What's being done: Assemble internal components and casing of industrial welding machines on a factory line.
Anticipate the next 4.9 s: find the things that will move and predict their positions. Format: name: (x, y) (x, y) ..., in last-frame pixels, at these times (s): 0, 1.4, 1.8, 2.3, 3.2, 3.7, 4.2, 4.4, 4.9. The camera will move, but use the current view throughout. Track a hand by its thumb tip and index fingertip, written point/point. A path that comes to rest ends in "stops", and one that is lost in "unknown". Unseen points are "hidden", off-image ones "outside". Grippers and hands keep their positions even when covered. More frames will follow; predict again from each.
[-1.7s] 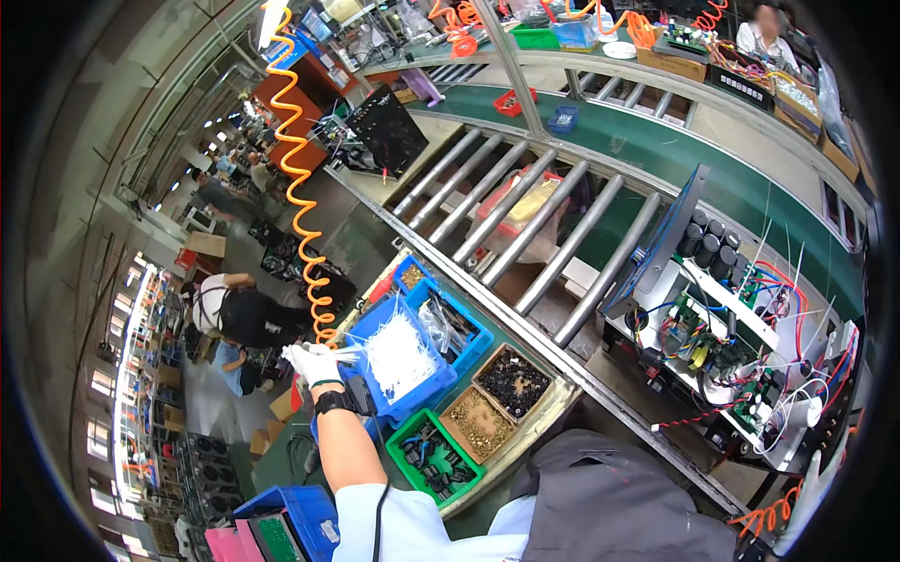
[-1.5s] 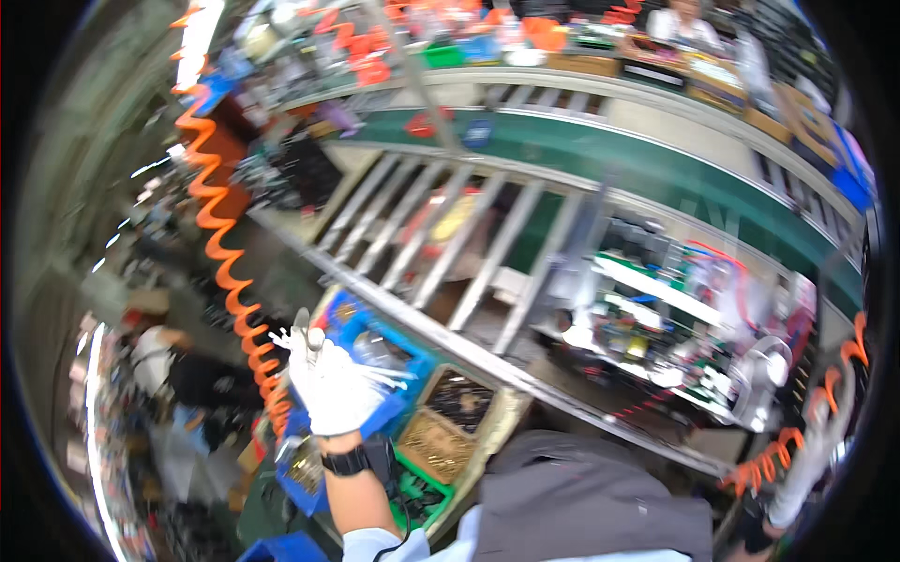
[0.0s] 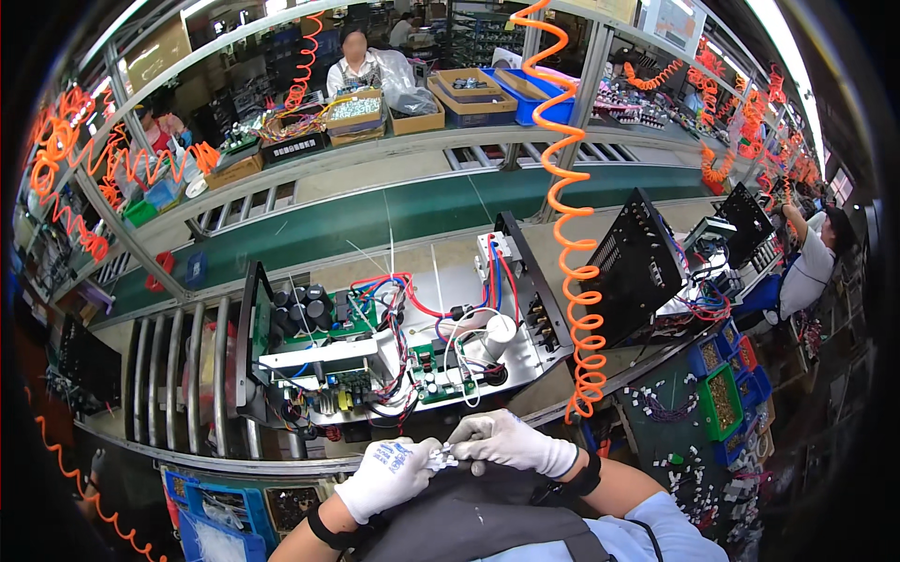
bunch of white cable ties: (437, 458) (447, 425) (451, 403) (453, 426) (455, 420) (463, 395) (457, 393) (456, 401) (453, 419)
white cable tie: hidden (476, 386) (475, 369) (474, 389) (478, 371) (474, 370) (471, 370) (471, 367) (468, 360)
left hand: (428, 465)/(431, 453) (469, 387)/(477, 393) (466, 369)/(474, 367) (475, 404)/(475, 403) (478, 385)/(479, 380) (479, 383)/(483, 388) (477, 382)/(476, 388) (494, 370)/(475, 372) (511, 393)/(511, 383)
right hand: (450, 449)/(446, 449) (492, 395)/(502, 361) (480, 389)/(481, 372) (474, 387)/(475, 352) (476, 376)/(469, 367) (470, 379)/(464, 361) (470, 382)/(464, 367) (475, 384)/(469, 373) (492, 390)/(486, 367)

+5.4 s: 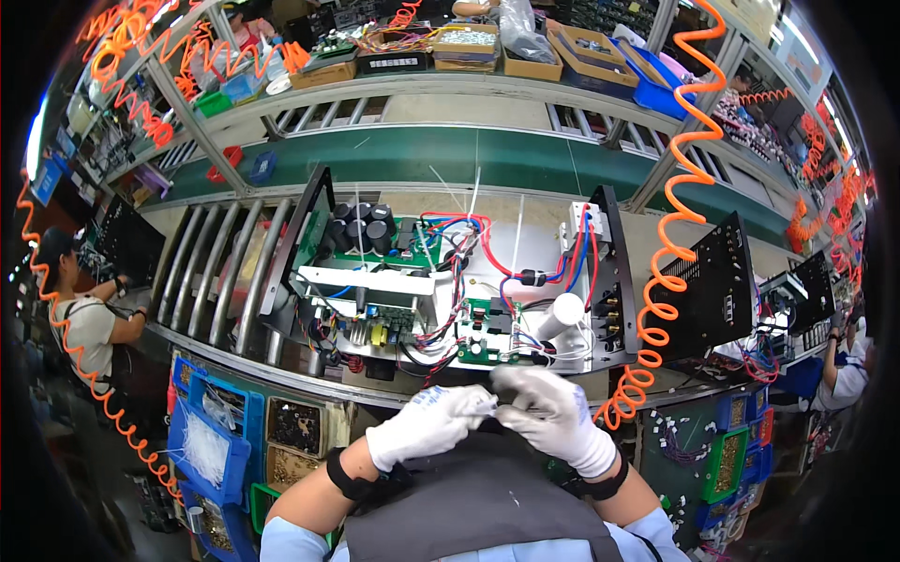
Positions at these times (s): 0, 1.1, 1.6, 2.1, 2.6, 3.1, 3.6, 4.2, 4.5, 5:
bunch of white cable ties: (475, 407) (422, 394) (403, 367) (402, 413) (429, 404) (423, 404) (435, 390) stops
white cable tie: hidden hidden hidden hidden (443, 409) (438, 388) (461, 377) (454, 375) stops
twisted red and black wire: (437, 368) (442, 366) (436, 354) (401, 374) (396, 361) (388, 365) (437, 356) stops
left hand: (471, 420)/(488, 419) (434, 399)/(435, 389) (413, 370)/(418, 366) (429, 412)/(435, 398) (445, 365)/(448, 374) (446, 365)/(448, 375) (446, 383)/(453, 364) (439, 390)/(447, 376) (433, 393)/(445, 378) (441, 388)/(445, 376)
right hand: (502, 418)/(500, 382) (460, 372)/(455, 346) (456, 371)/(463, 361) (456, 365)/(451, 357) (451, 356)/(458, 358) (442, 379)/(440, 369) (465, 370)/(459, 359) (456, 374)/(455, 365) (457, 371)/(456, 361) (455, 381)/(455, 375)

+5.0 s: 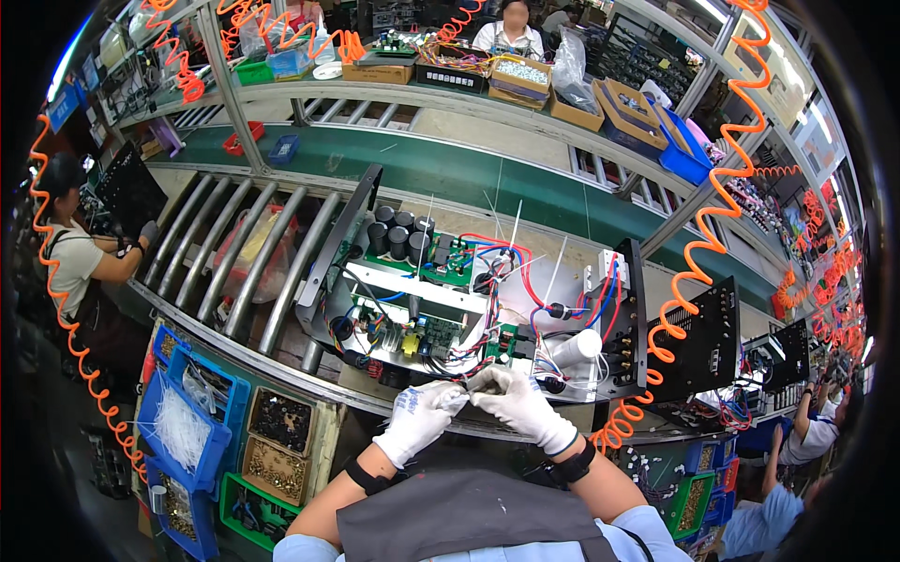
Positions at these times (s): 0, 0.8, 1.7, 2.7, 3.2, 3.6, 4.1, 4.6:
bunch of white cable ties: (450, 402) (443, 403) (435, 393) (397, 376) (392, 375) (391, 378) (376, 385) (361, 422)
white cable tie: (467, 388) (462, 392) (465, 384) (462, 383) (463, 384) (461, 378) (463, 391) (480, 410)
twisted red and black wire: (453, 375) (449, 375) (452, 377) (452, 369) (450, 367) (450, 365) (446, 371) (406, 377)
left hand: (454, 403)/(460, 391) (456, 399)/(452, 384) (455, 390)/(439, 378) (435, 381)/(427, 372) (446, 391)/(420, 375) (426, 386)/(421, 374) (428, 382)/(424, 377) (382, 425)/(382, 410)
right hand: (472, 397)/(471, 392) (470, 397)/(469, 389) (475, 392)/(470, 386) (471, 395)/(470, 388) (461, 407)/(459, 398) (464, 403)/(458, 397) (456, 397)/(450, 403) (459, 432)/(445, 418)

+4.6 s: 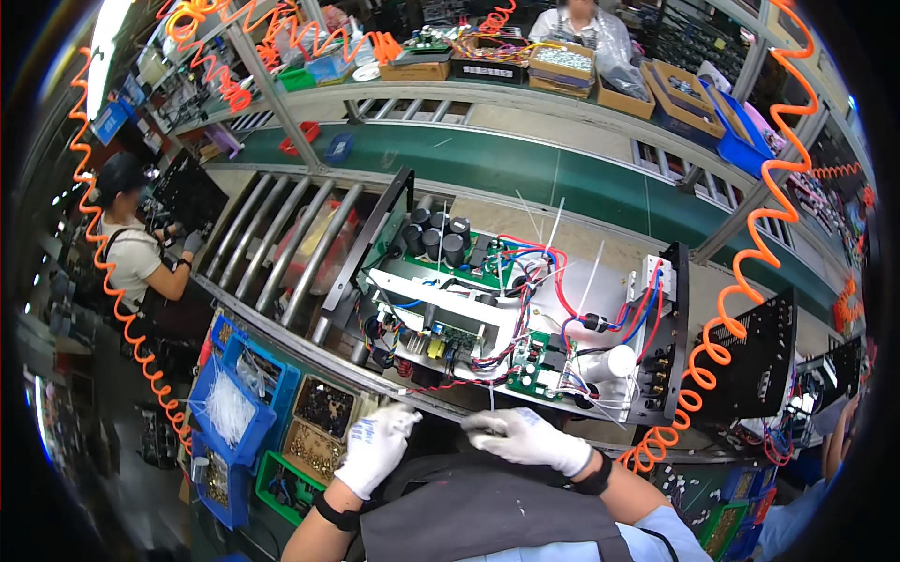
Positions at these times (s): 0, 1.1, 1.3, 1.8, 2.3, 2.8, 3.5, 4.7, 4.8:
bunch of white cable ties: (388, 417) (425, 405) (371, 380) (390, 341) (397, 319) (380, 295) (372, 293) (370, 309) (400, 288)
white cable tie: hidden (464, 398) (509, 359) (461, 267) (428, 288) (400, 285) (385, 273) hidden hidden
left hand: (407, 422)/(410, 407) (426, 418)/(440, 413) (386, 382)/(398, 374) (388, 340)/(388, 328) (397, 314)/(400, 315) (389, 282)/(391, 275) (390, 295)/(373, 266) (376, 304)/(384, 273) (398, 307)/(406, 277)
right hand: (479, 438)/(470, 422) (491, 390)/(487, 385) (553, 346)/(545, 343) (541, 249)/(532, 239) (452, 278)/(443, 274) (397, 277)/(393, 277) (399, 284)/(391, 283) (406, 316)/(397, 270) (413, 321)/(419, 251)

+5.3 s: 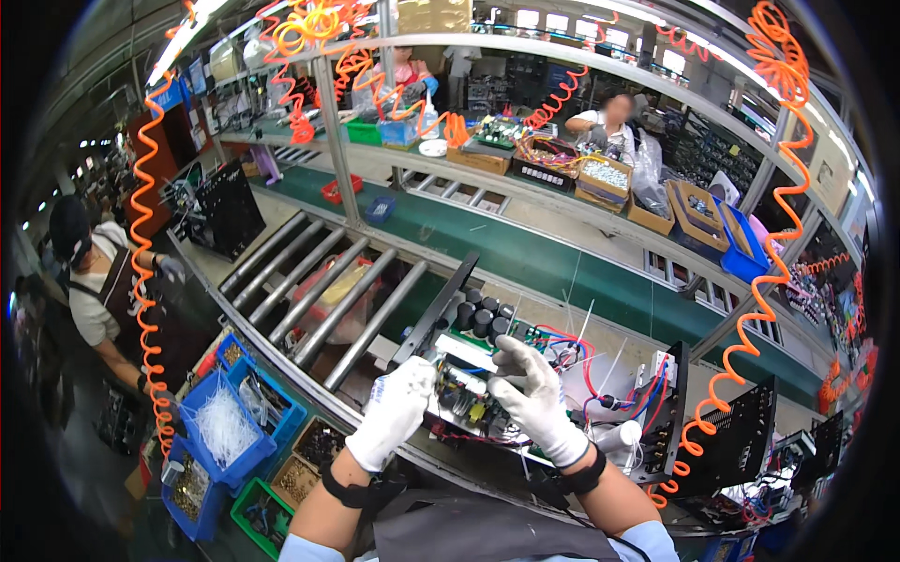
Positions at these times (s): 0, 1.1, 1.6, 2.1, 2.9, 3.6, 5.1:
bunch of white cable ties: (422, 377) (395, 450) (397, 427) (372, 423) (371, 414) (436, 421) (425, 385)
left hand: (431, 376)/(437, 383) (398, 456)/(405, 456) (430, 416)/(431, 403) (417, 414)/(419, 405) (409, 414)/(417, 400) (435, 382)/(431, 386) (435, 379)/(435, 375)
right hand: (486, 387)/(497, 343) (406, 369)/(394, 368) (440, 390)/(438, 382) (431, 387)/(416, 371) (425, 382)/(428, 378) (434, 361)/(430, 356) (441, 368)/(417, 352)

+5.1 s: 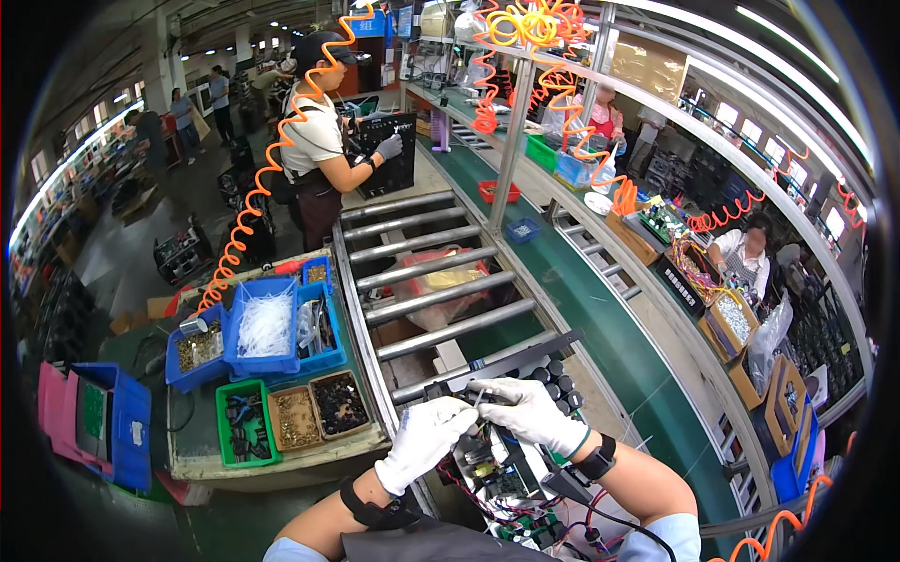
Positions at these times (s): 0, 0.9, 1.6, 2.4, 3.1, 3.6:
bunch of white cable ties: (458, 416) (460, 408) (460, 421) (461, 437) (414, 452) (440, 448)
left hand: (470, 417)/(473, 413) (480, 406)/(479, 400) (472, 421)/(476, 416) (474, 445)/(467, 456) (446, 432)/(453, 440) (466, 431)/(475, 431)
right hand: (482, 411)/(472, 384) (480, 407)/(472, 386) (475, 414)/(483, 400) (468, 426)/(467, 417) (468, 420)/(470, 413) (476, 410)/(479, 399)

